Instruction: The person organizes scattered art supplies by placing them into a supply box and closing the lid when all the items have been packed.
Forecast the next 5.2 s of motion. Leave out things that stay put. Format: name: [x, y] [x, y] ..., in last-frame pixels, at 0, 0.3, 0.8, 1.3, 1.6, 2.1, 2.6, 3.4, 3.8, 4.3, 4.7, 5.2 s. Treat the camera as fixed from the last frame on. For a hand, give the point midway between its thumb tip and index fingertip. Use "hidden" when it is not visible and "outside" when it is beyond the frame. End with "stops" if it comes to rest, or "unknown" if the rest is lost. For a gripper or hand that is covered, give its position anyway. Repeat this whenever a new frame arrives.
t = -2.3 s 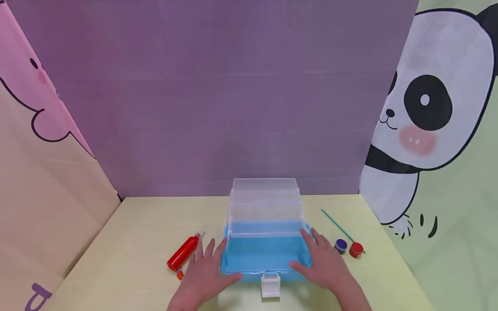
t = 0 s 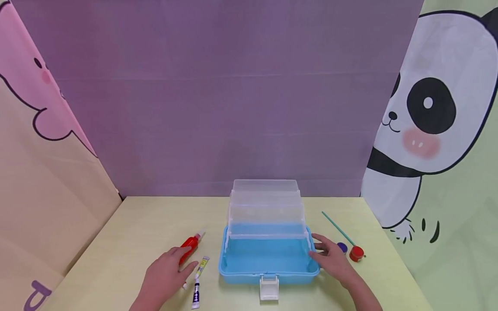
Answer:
red glue bottle: [190, 245] [187, 249] [186, 250] [186, 249] [184, 248] [183, 250] [181, 251] [181, 232] [190, 229] [206, 233] [220, 236] [234, 239]
left hand: [191, 253] [181, 254] [178, 248] [177, 254] [171, 255] [169, 255] [169, 254] [172, 235] [181, 231] [198, 234] [210, 236] [222, 240]

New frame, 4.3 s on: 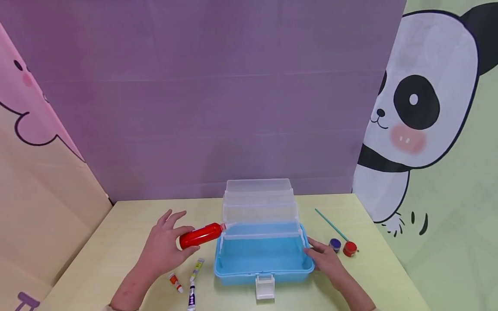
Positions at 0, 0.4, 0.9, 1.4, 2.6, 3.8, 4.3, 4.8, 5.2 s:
red glue bottle: [201, 235] [215, 237] [229, 240] [238, 245] [245, 248] [256, 242] stops
left hand: [192, 237] [204, 238] [217, 241] [226, 245] [232, 247] [211, 240] [198, 248] [181, 265] [168, 279]

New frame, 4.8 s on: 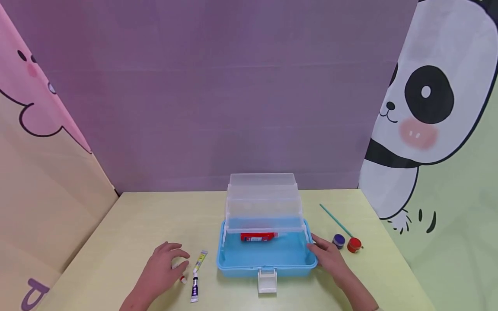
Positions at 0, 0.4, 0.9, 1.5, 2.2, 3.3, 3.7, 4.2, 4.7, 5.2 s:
orange paint tube: [183, 279] [183, 279] [179, 272] [177, 266] hidden [178, 260] [181, 251] [183, 237] [195, 224] [201, 208]
left hand: [184, 257] [170, 270] [175, 279] [171, 273] [174, 263] [164, 264] [167, 256] [171, 240] [183, 227] [195, 213]

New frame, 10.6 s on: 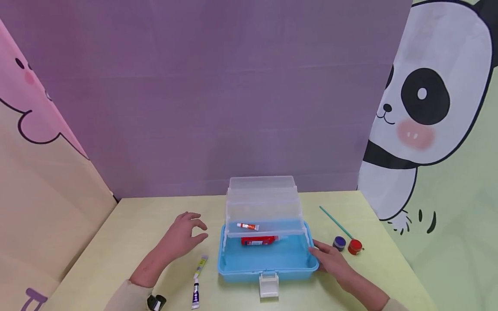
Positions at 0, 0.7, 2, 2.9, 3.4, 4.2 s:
left hand: [201, 231] [185, 252] [190, 271] [188, 279] [186, 278] [187, 271]

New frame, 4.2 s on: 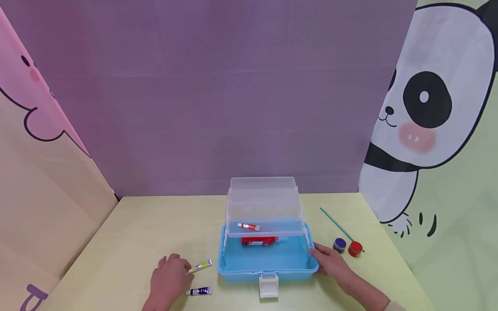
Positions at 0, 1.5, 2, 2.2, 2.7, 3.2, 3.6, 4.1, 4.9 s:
yellow paint tube: [201, 266] [194, 249] [198, 236] [202, 230] [223, 218] [240, 214] [248, 214] [257, 215] [270, 214]
left hand: [187, 270] [179, 250] [183, 237] [187, 231] [207, 218] [223, 214] [230, 214] [240, 215] [252, 214]

